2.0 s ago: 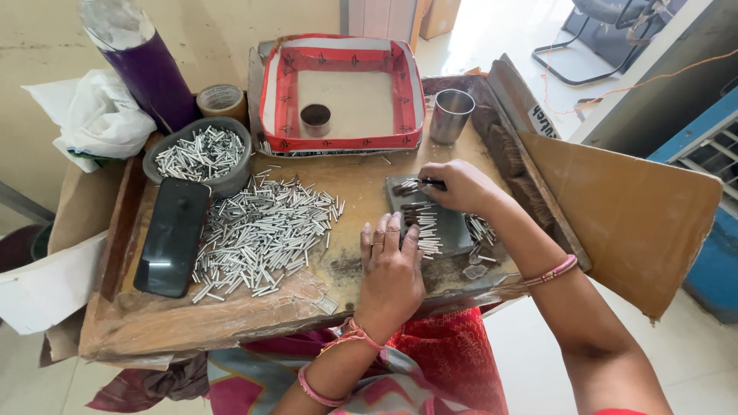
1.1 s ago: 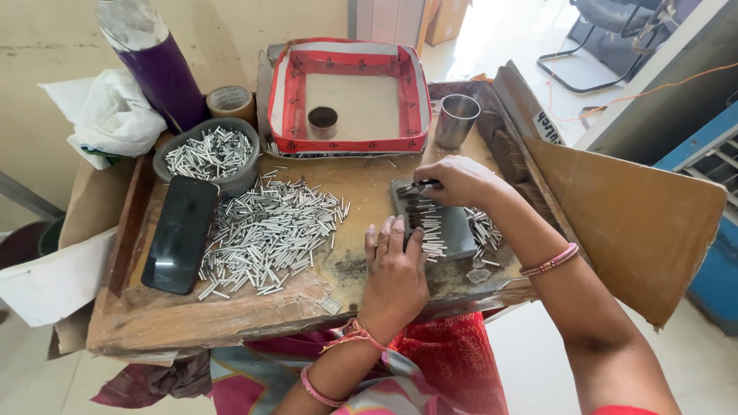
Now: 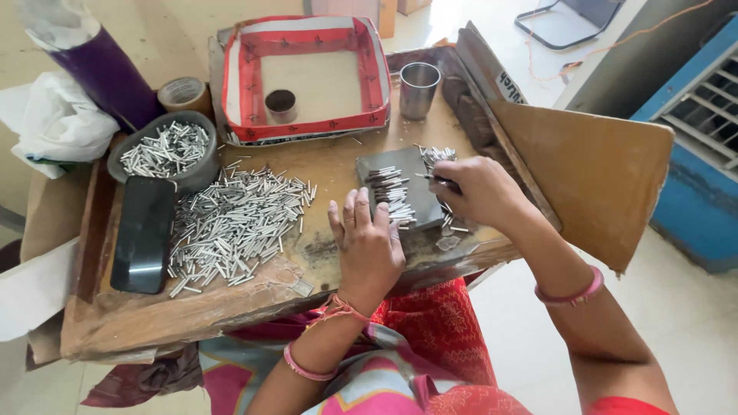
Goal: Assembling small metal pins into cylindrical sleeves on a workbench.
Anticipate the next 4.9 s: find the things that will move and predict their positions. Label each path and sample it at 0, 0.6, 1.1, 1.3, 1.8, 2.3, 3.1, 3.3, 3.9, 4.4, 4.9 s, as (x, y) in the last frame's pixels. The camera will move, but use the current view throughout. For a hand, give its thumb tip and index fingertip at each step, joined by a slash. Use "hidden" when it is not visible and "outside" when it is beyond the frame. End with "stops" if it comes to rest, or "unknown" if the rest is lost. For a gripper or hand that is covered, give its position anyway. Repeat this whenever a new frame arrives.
small black hand tool: (446, 183) (490, 239) (477, 252) (476, 252) (483, 269) (484, 281) (479, 229) (463, 217) (485, 224) (486, 232) (482, 256)
small metal sleeve with brown bristles: hidden (460, 232) (452, 234) (447, 234) (452, 249) (454, 263) (464, 214) hidden hidden hidden hidden
small metal sleeve with brown bristles: hidden hidden hidden hidden hidden hidden hidden hidden (451, 214) (457, 225) (452, 229)
left hand: (395, 225)/(383, 203) (457, 234)/(452, 221) (445, 227)/(448, 226) (446, 233)/(448, 232) (445, 247)/(450, 243) (445, 254)/(446, 255) (423, 243)/(425, 236) (398, 213)/(400, 206) (446, 207)/(446, 209) (451, 229)/(452, 221) (445, 225)/(445, 225)
right hand: (432, 191)/(438, 181) (466, 238)/(469, 231) (475, 247)/(465, 227) (470, 249)/(462, 226) (463, 261)/(457, 248) (457, 271)/(465, 269) (458, 220)/(464, 211) (455, 210)/(460, 203) (459, 218)/(461, 210) (463, 226)/(463, 228) (469, 246)/(460, 222)

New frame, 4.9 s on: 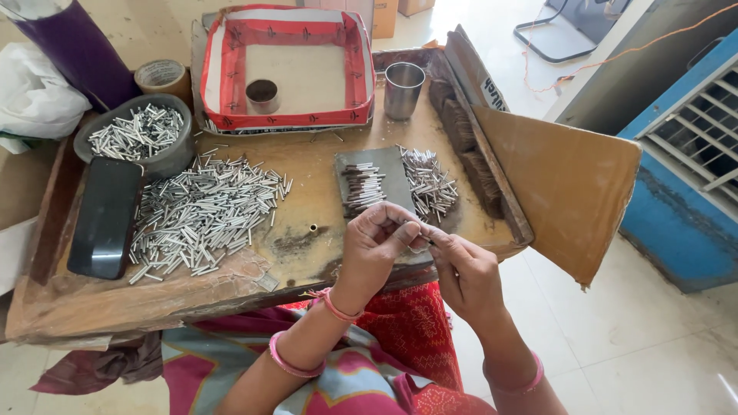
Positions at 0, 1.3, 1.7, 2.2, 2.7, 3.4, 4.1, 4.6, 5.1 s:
small black hand tool: (446, 258) (454, 280) (451, 262) (448, 242) (433, 253) (437, 281) (448, 295) (443, 312) (445, 314)
small metal sleeve with brown bristles: (420, 229) (432, 275) (420, 237) hidden hidden hidden hidden hidden hidden
small metal sleeve with brown bristles: hidden hidden hidden (419, 232) (412, 229) (402, 252) (427, 279) (405, 267) (428, 278)
left hand: (414, 225)/(414, 225) (422, 276)/(419, 269) (362, 205)/(362, 200) (416, 232)/(413, 229) (406, 227)/(405, 224) (398, 254)/(397, 248) (418, 281)/(415, 275) (410, 275)/(412, 276) (430, 283)/(430, 284)
right hand: (435, 248)/(427, 223) (440, 269)/(441, 267) (427, 242)/(426, 233) (423, 237)/(427, 230) (426, 246)/(418, 222) (422, 274)/(414, 255) (425, 285)/(430, 282) (420, 303)/(423, 300) (425, 305)/(428, 304)

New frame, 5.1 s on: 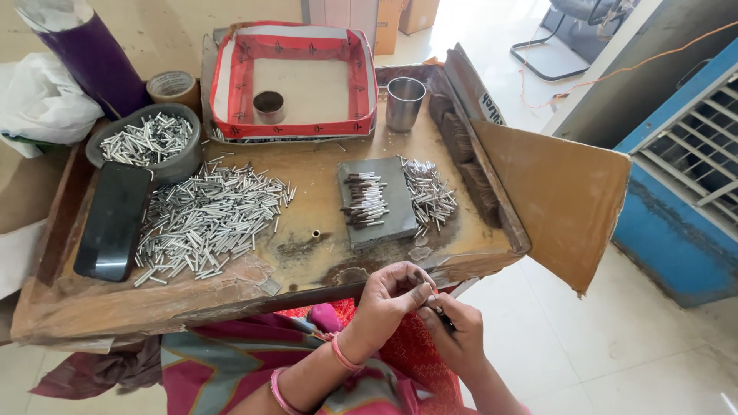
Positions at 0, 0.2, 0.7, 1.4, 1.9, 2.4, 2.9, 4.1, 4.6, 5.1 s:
small black hand tool: (444, 318) (441, 319) (424, 328) (425, 326) (423, 328) (420, 329) (418, 332) (448, 313) (446, 310) (449, 233)
left hand: (429, 287)/(429, 288) (427, 284)/(427, 285) (427, 282)/(419, 288) (425, 288)/(420, 289) (429, 291)/(424, 288) (429, 292)/(424, 287) (428, 293)/(424, 286) (423, 296)/(411, 289) (420, 290)/(417, 282) (374, 228)/(377, 218)
right hand: (424, 310)/(427, 308) (420, 310)/(423, 310) (403, 322)/(407, 317) (404, 325)/(405, 323) (401, 331)/(403, 326) (399, 335)/(402, 329) (402, 338)/(403, 330) (427, 306)/(426, 300) (425, 301)/(426, 299) (442, 229)/(450, 225)

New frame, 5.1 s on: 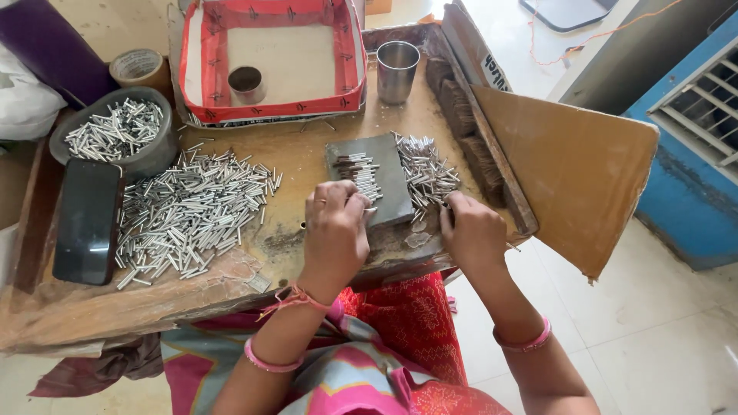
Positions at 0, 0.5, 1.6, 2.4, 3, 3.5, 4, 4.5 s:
small black hand tool: (449, 212) (467, 226) (452, 230) (452, 240) (455, 249) stops
small metal sleeve with brown bristles: hidden (430, 210) (406, 210) (420, 219) (429, 230) (434, 235) stops
left hand: (364, 215)/(366, 204) (428, 218)/(427, 202) (407, 213)/(409, 204) (419, 224)/(414, 223) (422, 231)/(417, 228) (426, 236)/(421, 232) stops
right hand: (441, 208)/(450, 203) (443, 221)/(445, 216) (444, 226)/(435, 213) (448, 235)/(439, 225) (447, 238)/(439, 228) (441, 238)/(441, 232) stops

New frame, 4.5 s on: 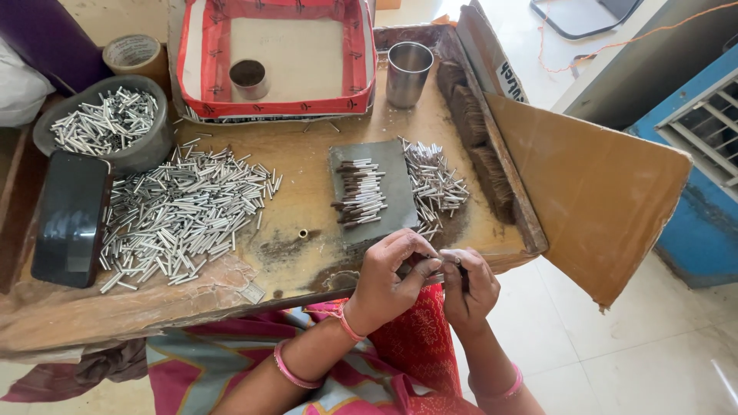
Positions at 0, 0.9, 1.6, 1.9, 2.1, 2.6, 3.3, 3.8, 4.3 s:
small black hand tool: (462, 276) (463, 278) (466, 280) (468, 280) (464, 282) (465, 287) (444, 306) (445, 332) (434, 331)
small metal sleeve with brown bristles: (442, 258) (443, 258) (447, 258) (441, 260) (446, 270) (439, 276) (421, 277) (420, 304) (409, 305)
left hand: (434, 262)/(429, 256) (438, 264)/(433, 257) (443, 264)/(441, 256) (434, 261)/(433, 254) (440, 272)/(441, 266) (435, 280)/(436, 269) (415, 271)/(415, 268) (411, 293)/(412, 292) (401, 298)/(398, 295)
right hand: (448, 259)/(448, 254) (449, 261)/(450, 257) (452, 264)/(454, 258) (451, 267)/(451, 260) (448, 275)/(440, 269) (446, 282)/(444, 284) (439, 298)/(431, 274) (435, 317)/(437, 281) (422, 317)/(419, 283)

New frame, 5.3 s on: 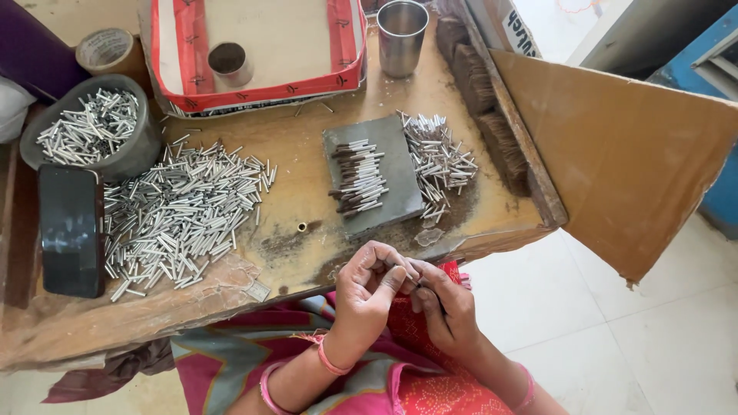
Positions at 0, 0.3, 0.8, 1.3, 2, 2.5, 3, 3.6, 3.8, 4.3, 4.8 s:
small black hand tool: (429, 295) (437, 293) (436, 294) (433, 298) (432, 300) (431, 299) (425, 301) (457, 298) (465, 302) (460, 298) (439, 295)
small metal sleeve with brown bristles: (409, 276) (416, 275) (417, 277) (422, 282) (428, 280) (435, 279) (440, 276) (427, 277) (439, 280) (436, 283) (407, 269)
left hand: (402, 269)/(401, 269) (408, 269)/(407, 269) (411, 272)/(410, 272) (418, 280)/(414, 278) (427, 283)/(423, 278) (433, 282)/(427, 276) (438, 277)/(433, 271) (429, 272)/(425, 266) (435, 279)/(431, 273) (425, 284)/(425, 279) (406, 269)/(405, 267)
right hand: (424, 288)/(414, 261) (429, 289)/(420, 262) (428, 290)/(420, 264) (419, 291)/(414, 266) (419, 291)/(415, 267) (418, 292)/(414, 268) (409, 299)/(406, 276) (435, 295)/(430, 283) (443, 294)/(441, 284) (437, 287)/(438, 279) (430, 287)/(425, 253)

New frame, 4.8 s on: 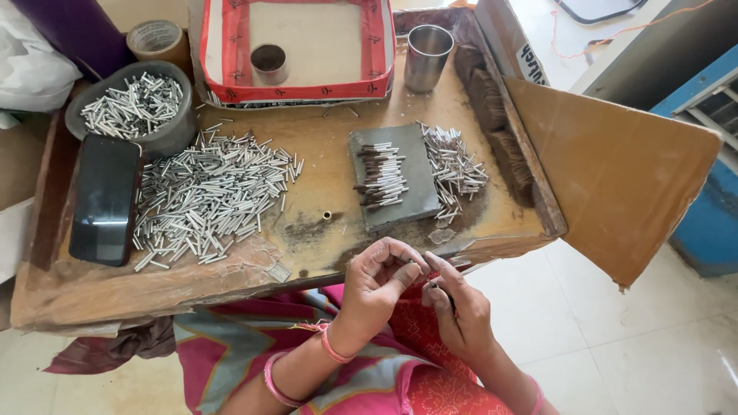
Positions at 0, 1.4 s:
small metal sleeve with brown bristles: (417, 267) (425, 286)
right hand: (436, 287)/(434, 255) (427, 291)/(431, 289)

